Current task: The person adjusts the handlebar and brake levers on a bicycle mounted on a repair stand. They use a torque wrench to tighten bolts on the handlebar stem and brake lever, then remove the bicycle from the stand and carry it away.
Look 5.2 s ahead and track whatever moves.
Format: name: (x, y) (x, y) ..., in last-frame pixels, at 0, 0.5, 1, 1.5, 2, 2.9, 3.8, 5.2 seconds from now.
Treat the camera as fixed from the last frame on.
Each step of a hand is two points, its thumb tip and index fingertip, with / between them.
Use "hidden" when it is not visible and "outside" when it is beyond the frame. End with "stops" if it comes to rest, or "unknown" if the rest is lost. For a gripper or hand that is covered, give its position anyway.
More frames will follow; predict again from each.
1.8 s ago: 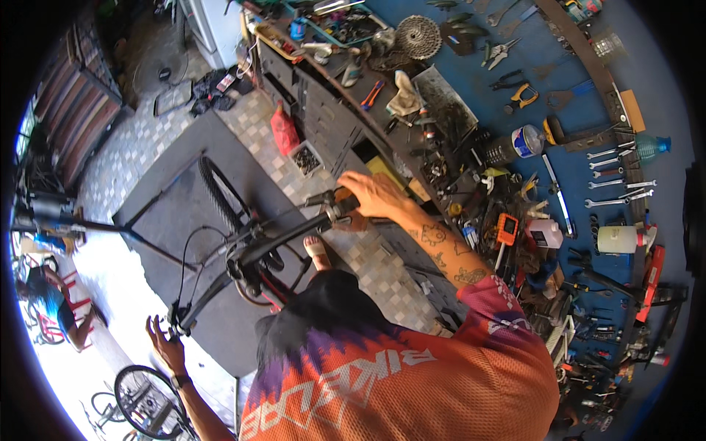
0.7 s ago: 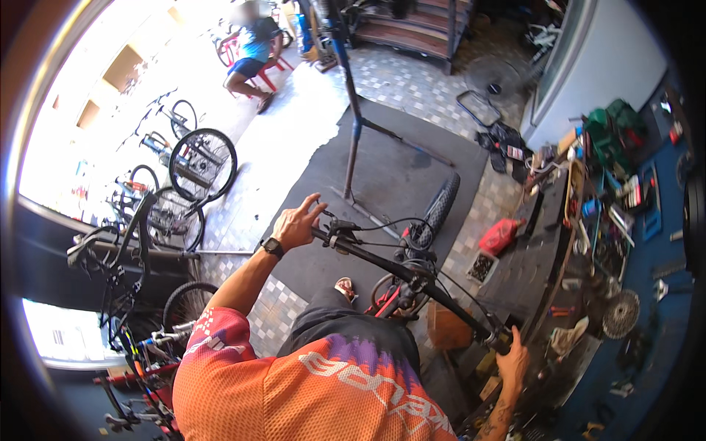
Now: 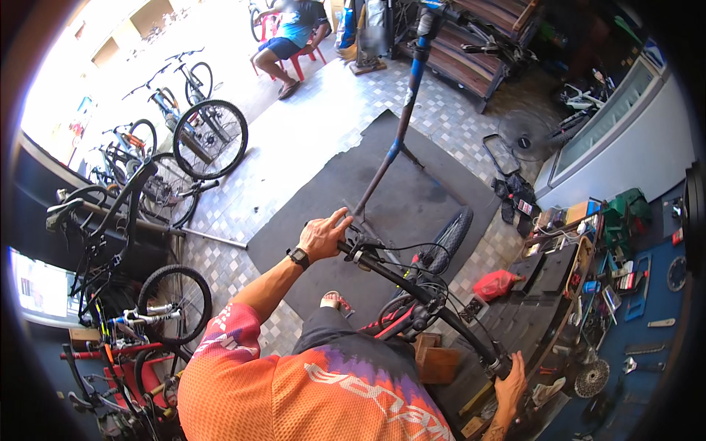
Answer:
black and red mountain bike: (403, 315) (410, 326) (357, 305) (338, 300) (354, 284) (413, 244) (456, 203) (436, 168)
left hand: (337, 240)/(349, 221) (344, 275)/(350, 255) (322, 313)/(313, 310) (278, 353)/(269, 349) (241, 349)/(253, 357) (308, 337)/(314, 340) (408, 277)/(411, 277) (377, 236)/(369, 229)
right hand: (500, 376)/(516, 354) (531, 348)/(540, 326) (488, 323)/(506, 307) (473, 286)/(489, 269) (489, 284)/(502, 271) (543, 225)/(547, 206) (567, 171)/(564, 157) (494, 83)/(488, 80)

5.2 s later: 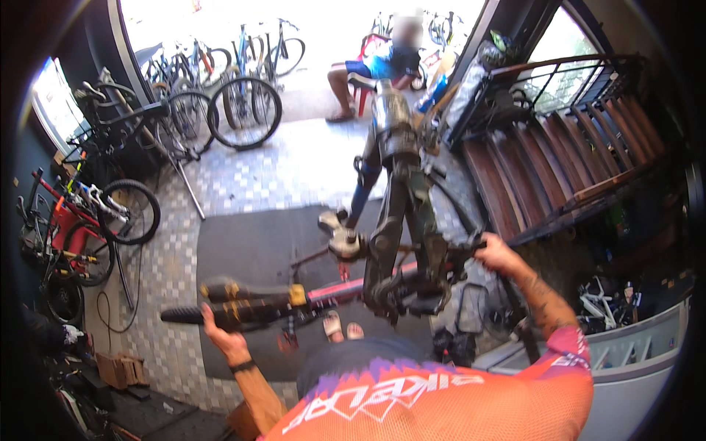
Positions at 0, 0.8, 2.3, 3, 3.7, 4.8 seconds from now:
black and red mountain bike: (342, 292) (375, 247) (382, 262) stops
left hand: (202, 307)/(211, 296) (226, 136)/(206, 100) (209, 427)/(208, 419) (143, 386)/(143, 384) (121, 410)/(125, 413) unknown
right hand: (474, 255)/(471, 247) (537, 232)/(537, 228) (360, 336)/(370, 339) (147, 336)/(153, 332) (120, 351)/(122, 348) (139, 416)/(143, 419)

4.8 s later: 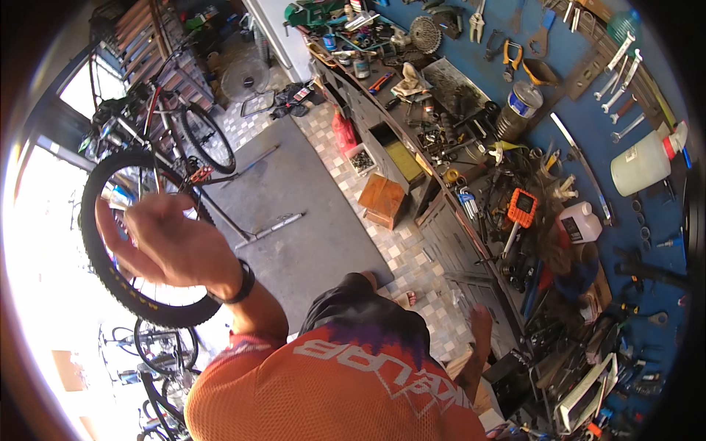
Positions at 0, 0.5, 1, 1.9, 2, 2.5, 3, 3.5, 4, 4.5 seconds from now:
small black handheld tool: hidden hidden hidden (183, 315) (177, 312) (138, 259) (127, 228) (162, 120) (204, 86) (216, 67)
left hand: (135, 221)/(115, 203) (443, 148)/(456, 136) (441, 140)/(439, 122) (187, 312)/(191, 318) (180, 308)/(185, 315) (139, 256)/(142, 260) (129, 223)/(130, 229) (163, 120)/(165, 122) (202, 88)/(206, 84) (218, 64)/(216, 70)
right hand: (470, 308)/(474, 304) (422, 292)/(429, 288) (408, 359)/(411, 353) (312, 336)/(318, 338) (304, 335)/(310, 336) (234, 274)/(238, 277) (179, 194)/(182, 195) (174, 205)/(175, 208) (191, 151)/(191, 153) (221, 86)/(223, 89)

